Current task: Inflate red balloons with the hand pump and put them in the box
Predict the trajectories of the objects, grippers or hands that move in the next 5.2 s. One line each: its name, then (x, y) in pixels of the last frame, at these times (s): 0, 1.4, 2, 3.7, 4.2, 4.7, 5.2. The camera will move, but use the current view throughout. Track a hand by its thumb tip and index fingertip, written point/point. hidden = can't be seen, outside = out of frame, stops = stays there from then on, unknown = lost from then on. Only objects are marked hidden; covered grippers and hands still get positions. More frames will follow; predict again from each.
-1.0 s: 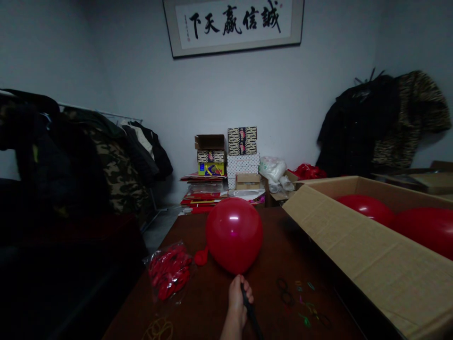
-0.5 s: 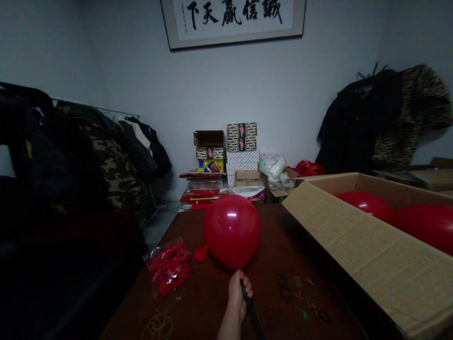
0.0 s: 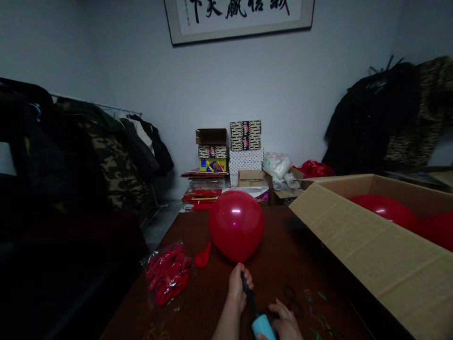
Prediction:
blue hand pump: (262, 326) (255, 319) (256, 314) (260, 326) (250, 309) (257, 312) (270, 335)

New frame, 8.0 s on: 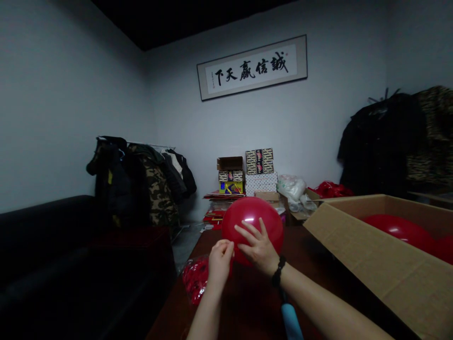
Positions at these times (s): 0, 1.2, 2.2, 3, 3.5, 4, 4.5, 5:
inflated red balloon: (253, 231) (224, 238) (242, 260) (254, 255) (260, 270) (259, 274) (257, 275) (264, 277)
left hand: (232, 242)/(235, 257) (247, 245)/(248, 247) (281, 292)/(280, 291) (272, 281)/(272, 278) (261, 263)/(261, 259) (257, 260)/(257, 258) (256, 259)/(256, 261) (263, 266)/(265, 266)
right hand: (241, 248)/(239, 248) (274, 246)/(271, 231) (345, 311)/(349, 312) (309, 275)/(309, 280) (261, 250)/(260, 251) (258, 249)/(257, 251) (259, 261)/(259, 264) (264, 253)/(258, 249)

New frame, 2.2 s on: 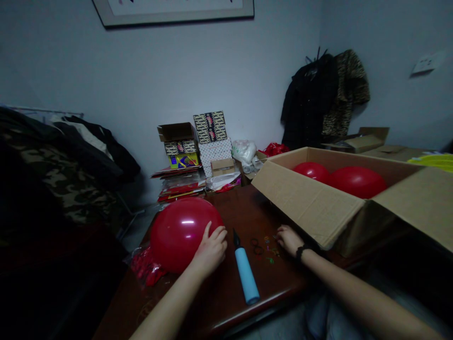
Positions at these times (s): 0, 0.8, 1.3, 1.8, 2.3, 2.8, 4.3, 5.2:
inflated red balloon: (185, 235) (198, 226) (198, 242) (196, 247) (192, 250) (198, 250) (196, 241) (175, 251)
left hand: (226, 249)/(226, 248) (217, 244)/(217, 241) (199, 235)/(200, 231) (194, 234)/(195, 231) (192, 234)/(191, 236) (200, 238)/(201, 238) (185, 234)/(191, 234) (185, 236)/(192, 233)
right hand: (275, 240)/(278, 239) (250, 226)/(250, 229) (199, 222)/(198, 224) (194, 223)/(194, 225) (194, 235)/(193, 238) (196, 227)/(190, 225) (188, 236)/(186, 235) (187, 240)/(184, 228)

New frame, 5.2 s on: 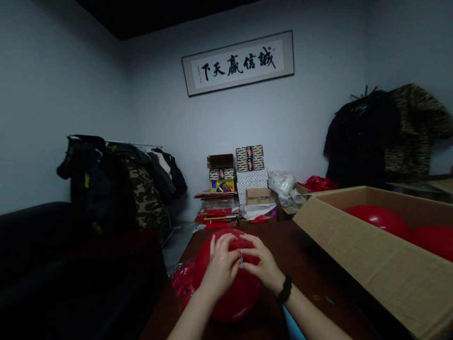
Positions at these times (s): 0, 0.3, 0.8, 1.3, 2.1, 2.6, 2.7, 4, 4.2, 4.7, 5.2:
inflated red balloon: (229, 274) (235, 272) (247, 268) (251, 265) (256, 270) (250, 266) (248, 267) (237, 274) (240, 273) (222, 282) (228, 283)
left hand: (238, 260)/(244, 260) (235, 259)/(242, 258) (232, 262)/(237, 264) (230, 266)/(236, 260) (227, 269)/(233, 270) (235, 279)/(237, 281) (236, 280)/(237, 283) (236, 279)/(237, 267) (235, 278)/(238, 272) (233, 272)/(240, 268) (233, 271)/(241, 268)
right hand: (239, 266)/(237, 252) (237, 264)/(234, 254) (236, 265)/(233, 262) (239, 266)/(237, 267) (237, 270)/(234, 271) (235, 271)/(233, 273) (236, 272)/(233, 274) (238, 276)/(234, 277) (237, 278)/(234, 278) (236, 267)/(236, 271) (237, 265)/(240, 268)

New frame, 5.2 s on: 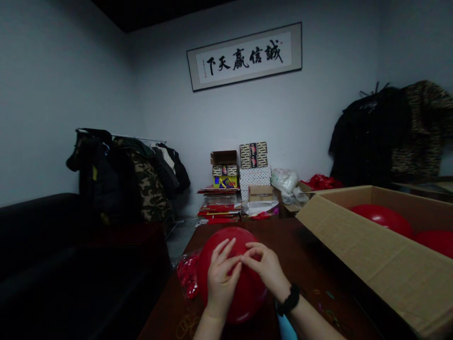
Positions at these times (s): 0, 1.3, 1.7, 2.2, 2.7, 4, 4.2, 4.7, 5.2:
inflated red balloon: (234, 274) (240, 281) (244, 282) (245, 283) (241, 283) (264, 250) (260, 247) (234, 281) (245, 273)
small rubber band: hidden (247, 264) (253, 254) (257, 256) (254, 251) hidden hidden hidden hidden
left hand: (239, 263)/(246, 261) (238, 257)/(242, 259) (241, 260)/(246, 261) (250, 266)/(255, 267) (249, 265)/(255, 265) (235, 260)/(240, 261) (235, 260)/(239, 263) (235, 258)/(238, 259) (238, 260)/(241, 255)
right hand: (243, 258)/(245, 260) (255, 274)/(263, 274) (262, 242)/(264, 247) (260, 235)/(259, 247) (255, 248)/(254, 239) (245, 259)/(241, 260) (244, 261)/(240, 260) (246, 258)/(243, 257) (247, 257)/(244, 256)

